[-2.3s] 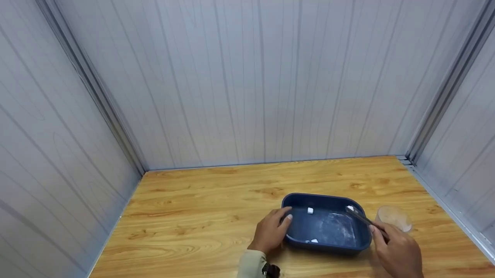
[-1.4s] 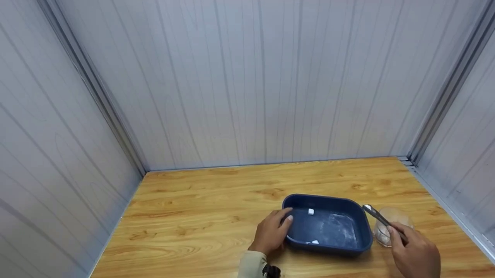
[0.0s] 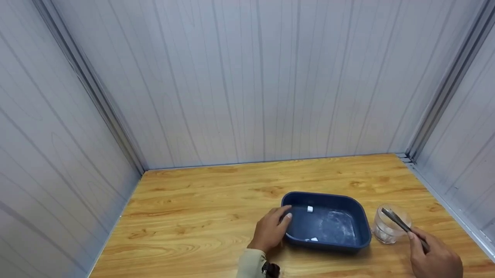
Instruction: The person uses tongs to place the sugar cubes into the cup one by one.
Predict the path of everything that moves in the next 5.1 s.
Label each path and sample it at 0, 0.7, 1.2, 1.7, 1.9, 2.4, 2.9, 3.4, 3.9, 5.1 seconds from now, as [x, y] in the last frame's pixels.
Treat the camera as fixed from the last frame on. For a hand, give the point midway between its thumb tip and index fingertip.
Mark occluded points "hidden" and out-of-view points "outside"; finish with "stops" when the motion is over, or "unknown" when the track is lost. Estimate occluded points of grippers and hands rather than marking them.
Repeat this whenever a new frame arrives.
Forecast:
metal tongs: [403, 225] [404, 229] [403, 228] [402, 225] [399, 224] [386, 220] [365, 221] [349, 222] [334, 220] [329, 218]
right hand: [410, 230] [411, 233] [410, 233] [409, 230] [405, 228] [392, 225] [372, 225] [354, 225] [339, 224] [329, 219]

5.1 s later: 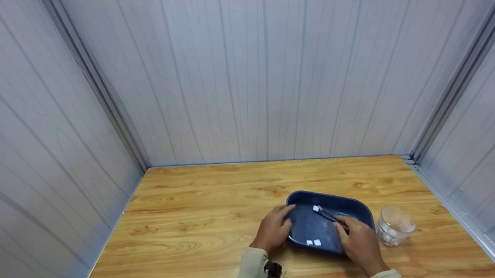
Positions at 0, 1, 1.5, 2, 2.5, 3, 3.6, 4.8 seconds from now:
metal tongs: [333, 219] [332, 220] [332, 220] [332, 219] [334, 219] [338, 220] [347, 216] [373, 220]
white sugar cube: [316, 208] [316, 208] [315, 209] [316, 208] [318, 207] [322, 208] [331, 203] [358, 204]
right hand: [332, 219] [331, 220] [330, 220] [331, 220] [334, 220] [338, 221] [349, 219] [378, 224]

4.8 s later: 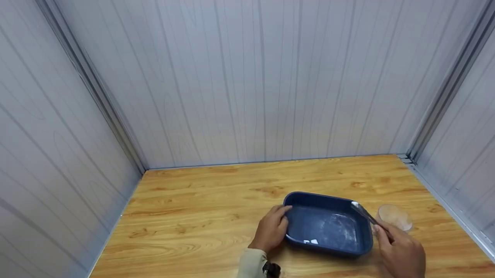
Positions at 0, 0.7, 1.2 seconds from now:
metal tongs: [370, 219] [394, 221] [405, 226]
white sugar cube: [355, 203] [378, 204] [389, 208]
right hand: [375, 223] [398, 226] [412, 230]

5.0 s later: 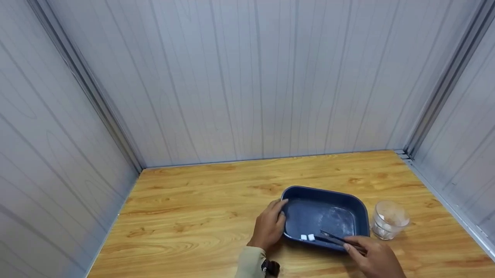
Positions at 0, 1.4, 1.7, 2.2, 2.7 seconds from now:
right hand: [341, 241] [330, 241] [330, 241] [333, 240] [334, 237]

